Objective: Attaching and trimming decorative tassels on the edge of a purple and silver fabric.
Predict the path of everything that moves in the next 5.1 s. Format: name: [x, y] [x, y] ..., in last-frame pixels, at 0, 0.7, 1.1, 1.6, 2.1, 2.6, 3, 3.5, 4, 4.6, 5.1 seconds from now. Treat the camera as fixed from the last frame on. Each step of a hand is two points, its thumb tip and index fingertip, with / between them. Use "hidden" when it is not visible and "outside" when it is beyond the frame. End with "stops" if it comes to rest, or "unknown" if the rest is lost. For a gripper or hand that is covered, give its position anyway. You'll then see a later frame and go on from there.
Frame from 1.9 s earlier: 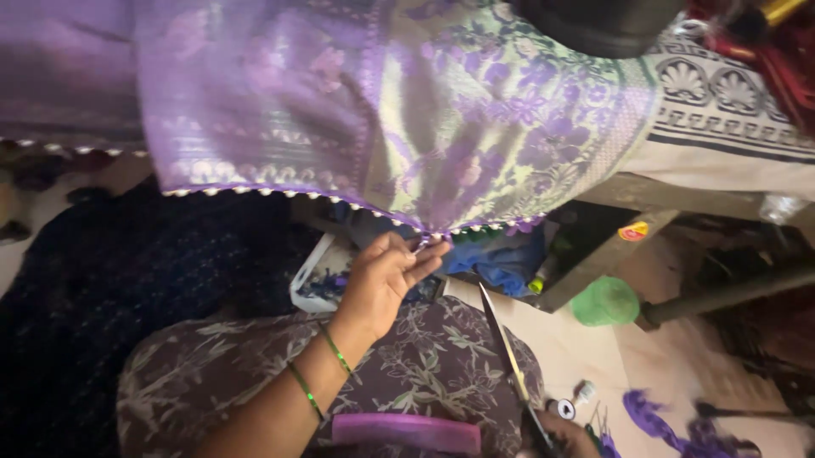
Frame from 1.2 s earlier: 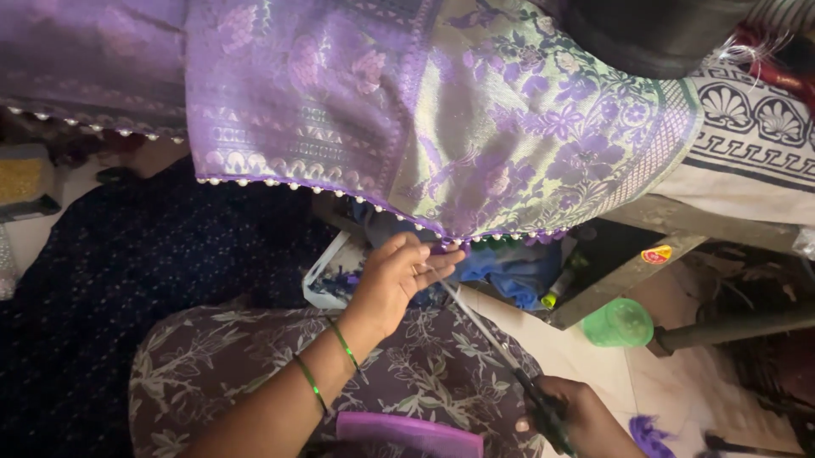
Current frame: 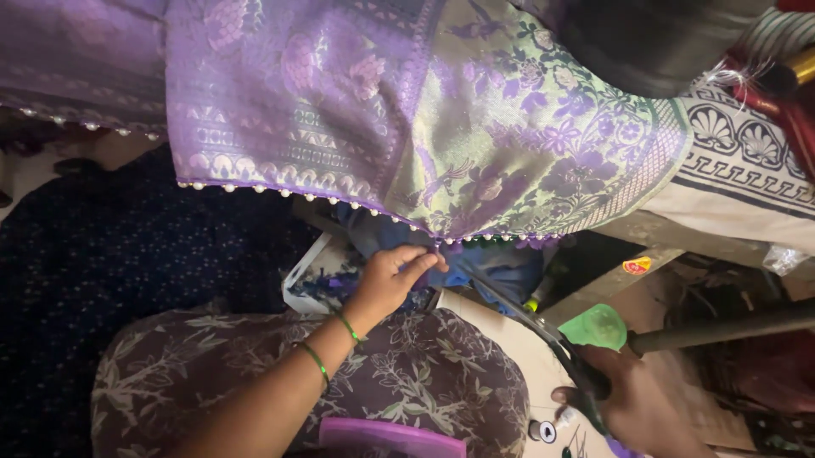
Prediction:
black-handled scissors: [550, 340] [480, 284] [491, 384] [446, 430] stops
purple and silver fabric: [410, 121] [416, 120] [411, 141] [411, 141] [411, 141] [427, 129] [420, 141] [423, 146] [420, 140] [423, 144] [409, 134]
purple thread bundle: [434, 257] [423, 266] [387, 319] [350, 371] [408, 310] [453, 301] [440, 309] [445, 311] [442, 307] [442, 310] [417, 274]
left hand: [433, 259]/[440, 264] [425, 266]/[435, 269] [384, 310]/[392, 318] [333, 366]/[349, 372] [385, 278]/[382, 244] [432, 263]/[431, 265] [423, 267]/[426, 256] [431, 275]/[432, 264] [428, 276]/[428, 270] [425, 279]/[426, 274] [437, 279]/[425, 267]
right hand: [555, 393]/[575, 361] [496, 337]/[522, 314] [516, 423]/[510, 400] [463, 375]/[459, 366] [434, 296]/[423, 276] [455, 288]/[460, 282] [445, 287]/[438, 289] [456, 291]/[452, 284] [448, 284]/[449, 277] [450, 289]/[453, 280] [443, 283]/[440, 268]

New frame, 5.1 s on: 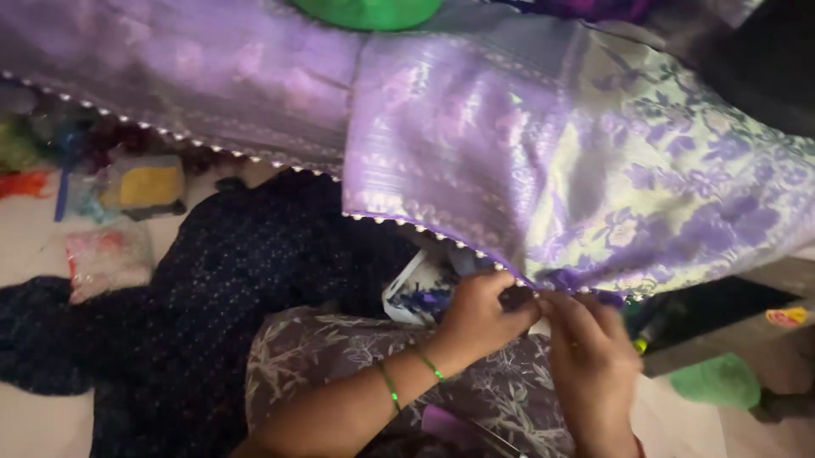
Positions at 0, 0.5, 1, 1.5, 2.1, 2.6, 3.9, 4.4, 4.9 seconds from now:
purple and silver fabric: [541, 159] [553, 160] [559, 155] [557, 177] [543, 168] [548, 161] [546, 162] [535, 164] [528, 219]
purple thread bundle: [520, 298] [531, 312] [556, 289] [537, 342] [511, 322] [528, 317] [521, 310] [514, 314] [531, 315]
thin metal crochet hook: hidden [581, 292] [631, 262] hidden hidden hidden [494, 374] [494, 395] [494, 412]
left hand: [540, 305]/[527, 292] [547, 281]/[554, 306] [540, 288]/[556, 304] [540, 324]/[545, 334] [499, 318]/[503, 308] [534, 288]/[534, 300] [519, 310]/[530, 320] [520, 298]/[521, 298] [542, 294]/[543, 298]
right hand: [549, 311]/[547, 295] [602, 285]/[606, 283] [675, 250]/[685, 248] [555, 408]/[551, 389] [528, 295]/[516, 296] [529, 334]/[503, 336] [534, 319]/[530, 304] [525, 310]/[509, 305] [512, 410]/[512, 402]

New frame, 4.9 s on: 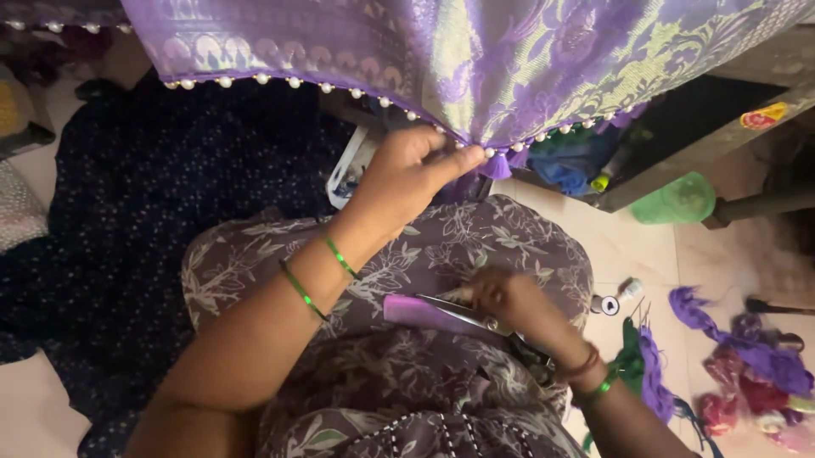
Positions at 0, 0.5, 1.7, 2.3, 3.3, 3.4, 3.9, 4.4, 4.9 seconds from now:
black-handled scissors: [494, 326] [512, 307] [526, 334] stops
pink comb: [439, 318] [439, 318] [578, 171] [567, 192] [458, 327] stops
purple and silver fabric: [427, 45] [424, 34] outside outside outside outside outside outside outside
purple thread bundle: [469, 184] [468, 172] [475, 157] [454, 168] [451, 190] [459, 193] [467, 207] [471, 202] [450, 210]
left hand: [477, 156]/[481, 161] [476, 141]/[492, 157] [463, 145]/[472, 155] [464, 151]/[467, 164] [446, 202]/[459, 209] [452, 200]/[455, 189] [465, 164]/[474, 178] [447, 179]/[456, 164] [449, 176]/[458, 177]
right hand: [473, 287]/[473, 279] [484, 300]/[481, 272] [568, 199]/[545, 169] [540, 215]/[529, 194] [474, 162]/[454, 184] [476, 168]/[459, 185] [493, 209]/[461, 222] [486, 231]/[465, 259] [449, 274]/[435, 296]

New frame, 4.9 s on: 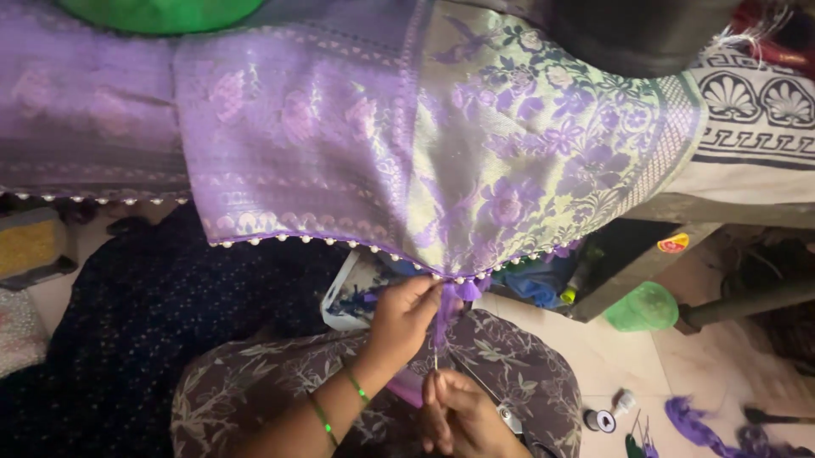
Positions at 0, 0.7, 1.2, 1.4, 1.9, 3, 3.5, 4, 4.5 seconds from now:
purple and silver fabric: [414, 137] [438, 150] [423, 141] [426, 142] [428, 145] [409, 140] [421, 141] [428, 144] [436, 137]
purple thread bundle: [444, 318] [455, 306] [454, 296] [449, 303] [462, 309] [441, 304] [461, 295] [457, 297] [448, 284]
left hand: [443, 290]/[450, 291] [444, 300]/[443, 290] [455, 295]/[456, 293] [453, 309]/[450, 300] [461, 294]/[468, 304] [447, 285]/[451, 283] [450, 278]/[462, 279] [455, 277]/[467, 277] [440, 268]/[451, 266]
right hand: [444, 378]/[431, 399] [466, 289]/[454, 300] [467, 295]/[455, 280] [464, 278]/[447, 281] [471, 310]/[456, 318] [746, 163]/[760, 172] [480, 342]/[480, 330] [470, 322]/[469, 316] [624, 360]/[597, 355]

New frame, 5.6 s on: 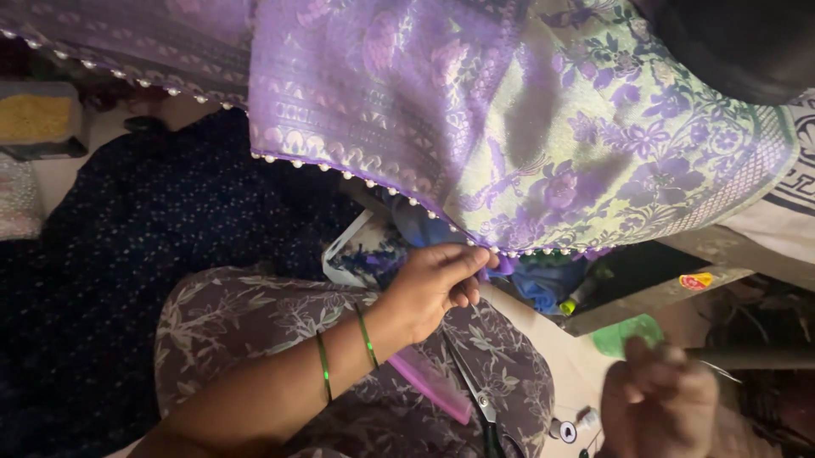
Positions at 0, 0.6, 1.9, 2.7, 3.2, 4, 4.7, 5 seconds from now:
purple and silver fabric: [490, 114] [497, 112] [517, 116] [522, 111] [517, 127] [502, 111] [499, 121] [510, 124]
purple thread bundle: [478, 276] [474, 279] [457, 296] [453, 260] [459, 295] [426, 279] [467, 281] [457, 277]
left hand: [476, 255]/[490, 263] [478, 260]/[490, 270] [480, 281]/[481, 275] [450, 269]/[454, 255] [465, 288]/[469, 286] [453, 272]/[450, 268] [462, 285]/[466, 279] [462, 284]/[461, 273]
right hand: [704, 415]/[684, 396] [474, 340]/[476, 291] [510, 290]/[488, 270] [481, 245]/[466, 231] [481, 295]/[487, 264] [469, 264]/[446, 248] [490, 291]/[489, 278] [506, 313]/[483, 298]

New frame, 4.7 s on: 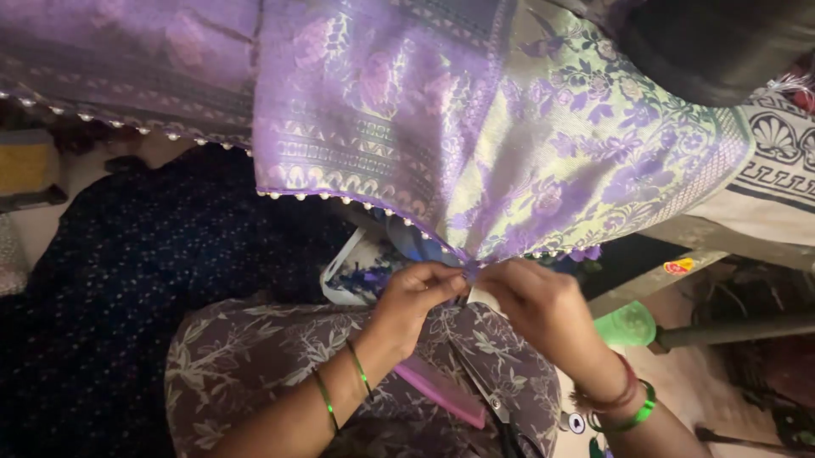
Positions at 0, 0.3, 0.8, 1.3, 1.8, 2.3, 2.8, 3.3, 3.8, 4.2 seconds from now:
purple and silver fabric: [481, 127] [492, 130] [499, 129] [469, 130] [468, 135] [474, 129] [481, 128] [469, 128] [467, 133] [474, 129]
right hand: [487, 288]/[485, 275] [504, 307]/[482, 294] [466, 256]/[458, 249] [480, 276]/[474, 272] [473, 276]/[468, 275] [477, 273]/[476, 272] [502, 297]/[491, 281] [486, 297]/[471, 269] [481, 292]/[483, 278] [487, 289]/[491, 271]

